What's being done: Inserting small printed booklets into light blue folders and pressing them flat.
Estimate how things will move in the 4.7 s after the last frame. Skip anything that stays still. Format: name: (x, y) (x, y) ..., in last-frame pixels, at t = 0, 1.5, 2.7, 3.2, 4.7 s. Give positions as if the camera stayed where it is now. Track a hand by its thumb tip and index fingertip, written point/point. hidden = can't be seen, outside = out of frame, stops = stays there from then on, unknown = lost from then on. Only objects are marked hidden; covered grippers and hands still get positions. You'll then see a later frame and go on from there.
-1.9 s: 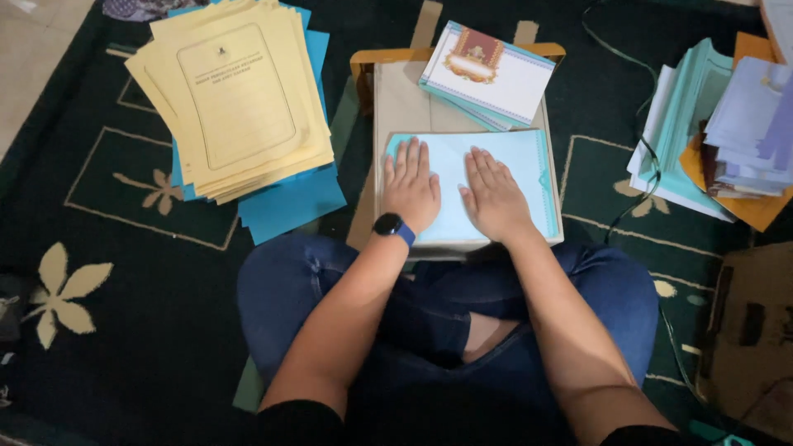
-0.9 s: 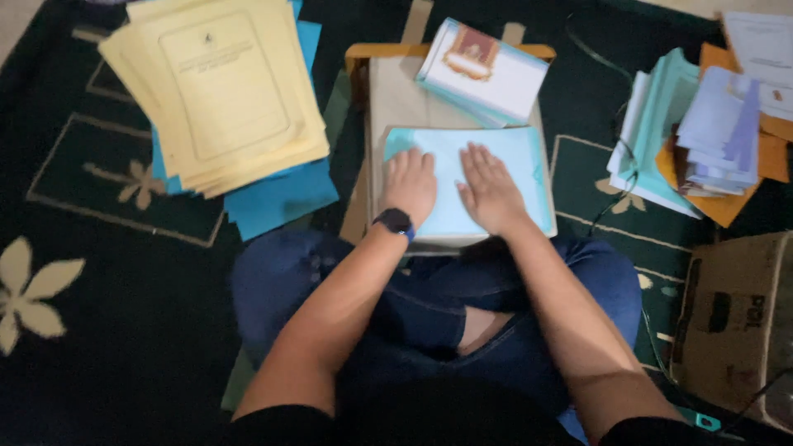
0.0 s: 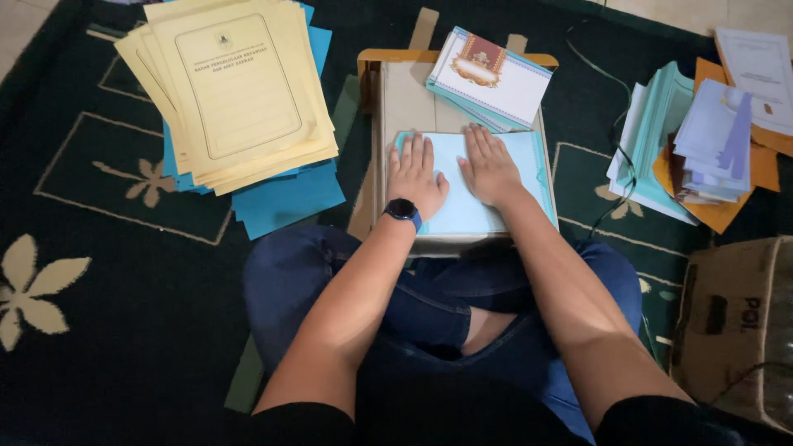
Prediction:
folded printed card with light blue inside: (491, 77) (486, 70) (517, 49) (479, 134) (481, 140)
left hand: (441, 176)/(426, 142) (449, 184)/(437, 153) (453, 186)/(439, 154) (477, 176)/(473, 156) (454, 145)/(437, 135)
right hand: (461, 157)/(469, 130) (481, 114)/(490, 98) (545, 82)/(545, 72) (487, 176)/(486, 171) (518, 164)/(515, 166)

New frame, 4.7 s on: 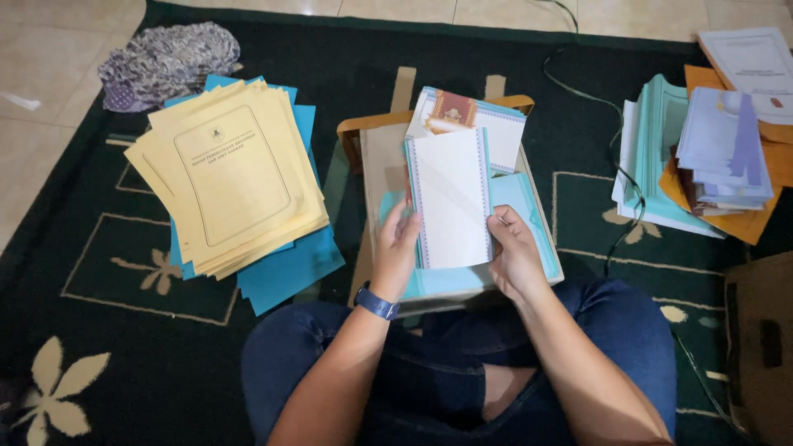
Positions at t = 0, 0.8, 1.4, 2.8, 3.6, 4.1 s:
folded printed card with light blue inside: (450, 198) (448, 216) (461, 223) (457, 234) (449, 239) (449, 239)
left hand: (422, 208)/(409, 196) (399, 198)/(396, 195) (393, 226)/(387, 238) (396, 232)/(384, 240) (442, 263)/(423, 232) (422, 237)/(398, 208)
right hand: (492, 216)/(489, 219) (481, 240)/(485, 247) (533, 228)/(536, 225) (477, 236)/(481, 216) (448, 237)/(453, 205) (440, 216)/(446, 188)

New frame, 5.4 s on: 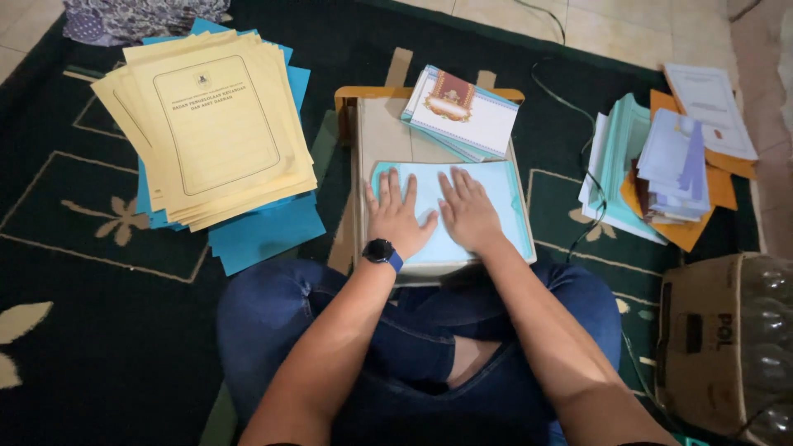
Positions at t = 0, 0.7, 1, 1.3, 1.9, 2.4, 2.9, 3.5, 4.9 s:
folded printed card with light blue inside: (462, 110) (462, 110) (462, 110) (464, 110) (461, 140) (455, 183) (469, 191) (467, 211) (451, 216)
left hand: (435, 213)/(410, 179) (433, 213)/(412, 183) (436, 216)/(415, 185) (436, 218)/(415, 187) (437, 192)/(418, 173) (452, 209)/(459, 200) (422, 174)/(411, 166) (407, 196)/(395, 208) (440, 212)/(440, 183)
right hand: (441, 201)/(443, 175) (444, 200)/(453, 174) (457, 177)/(461, 171) (448, 146)/(462, 125) (493, 153)/(487, 144) (462, 205)/(471, 188) (512, 202)/(505, 195) (529, 221)/(534, 222) (445, 219)/(451, 186)

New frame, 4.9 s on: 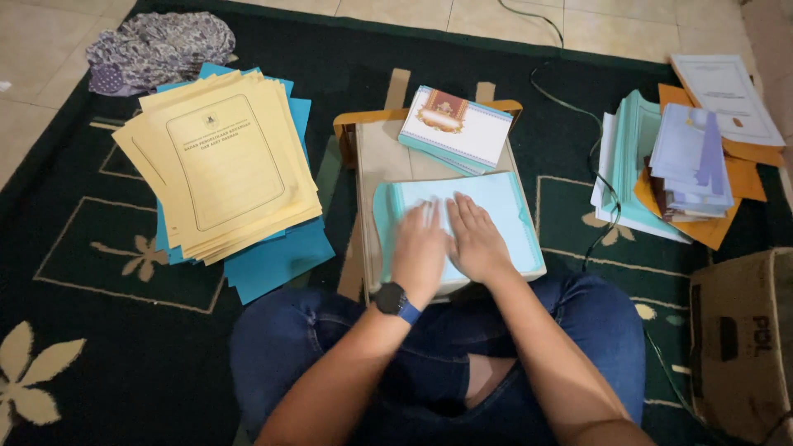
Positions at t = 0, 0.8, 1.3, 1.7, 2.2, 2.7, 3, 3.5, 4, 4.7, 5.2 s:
folded printed card with light blue inside: (457, 125) (457, 125) (457, 125) (457, 125) (457, 125) (457, 125) (457, 125) (465, 123) (484, 189) (462, 210) (482, 205)
left hand: (441, 229)/(438, 201) (423, 228)/(407, 201) (436, 233)/(411, 202) (439, 235)/(412, 202) (432, 226)/(408, 196) (432, 226)/(408, 196) (431, 226)/(408, 196) (430, 225)/(409, 197) (444, 211)/(452, 195) (464, 228)/(462, 235) (408, 185)/(404, 189)
right hand: (446, 235)/(452, 202) (443, 219)/(455, 192) (442, 217)/(455, 190) (441, 217)/(454, 189) (443, 220)/(455, 191) (485, 222)/(504, 197) (474, 168)/(474, 155) (477, 143)/(481, 140) (518, 203)/(509, 206) (472, 232)/(468, 200) (524, 211)/(524, 212)

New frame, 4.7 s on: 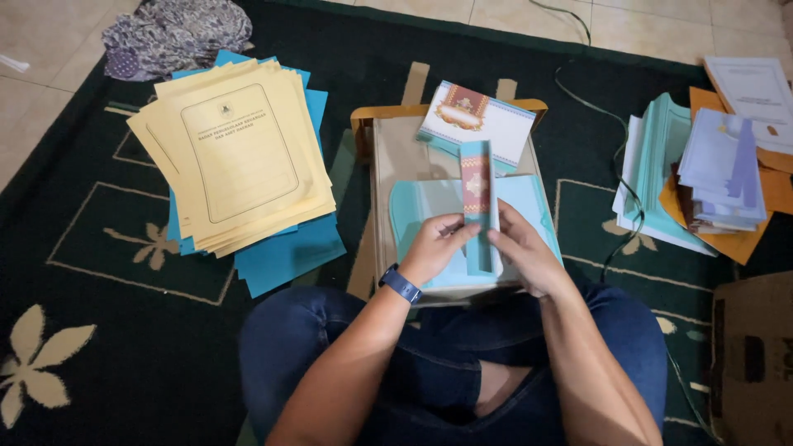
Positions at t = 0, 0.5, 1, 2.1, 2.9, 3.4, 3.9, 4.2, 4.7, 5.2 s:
folded printed card with light blue inside: (478, 208) (498, 203) (503, 206) (470, 230) stops
left hand: (480, 228)/(478, 234) (424, 181)/(417, 184) (427, 210)/(412, 228) (400, 224)/(392, 225) (445, 222)/(427, 194) (445, 220)/(420, 192) stops
right hand: (488, 232)/(485, 198) (541, 211)/(541, 212) (573, 208)/(577, 206) (493, 234)/(500, 198) (466, 236)/(470, 203) (454, 224)/(468, 192) (454, 212)/(467, 183) (457, 220)/(468, 191) (463, 229)/(469, 202) (458, 226)/(466, 199)

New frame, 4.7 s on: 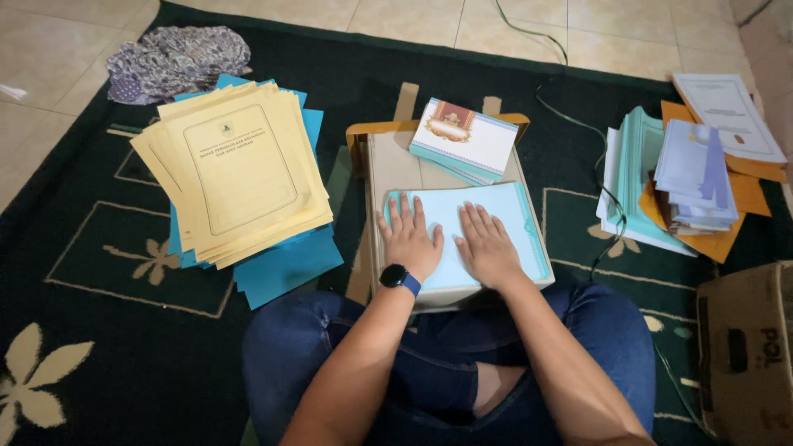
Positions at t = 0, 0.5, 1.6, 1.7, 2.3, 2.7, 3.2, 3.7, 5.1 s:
folded printed card with light blue inside: (466, 136) (466, 136) (466, 136) (466, 136) (466, 136) (466, 136) (466, 136) (462, 131) (469, 214)
left hand: (439, 225)/(416, 200) (440, 226)/(418, 200) (439, 225)/(418, 198) (439, 225)/(418, 199) (437, 233)/(424, 202) (437, 231)/(411, 205) (445, 239)/(418, 212) (446, 239)/(420, 211) (469, 228)/(472, 226)
right hand: (458, 236)/(463, 210) (453, 233)/(460, 208) (457, 222)/(466, 199) (457, 219)/(465, 196) (458, 216)/(462, 192) (489, 230)/(516, 210) (471, 165)/(482, 134) (472, 159)/(479, 154) (479, 226)/(488, 197)

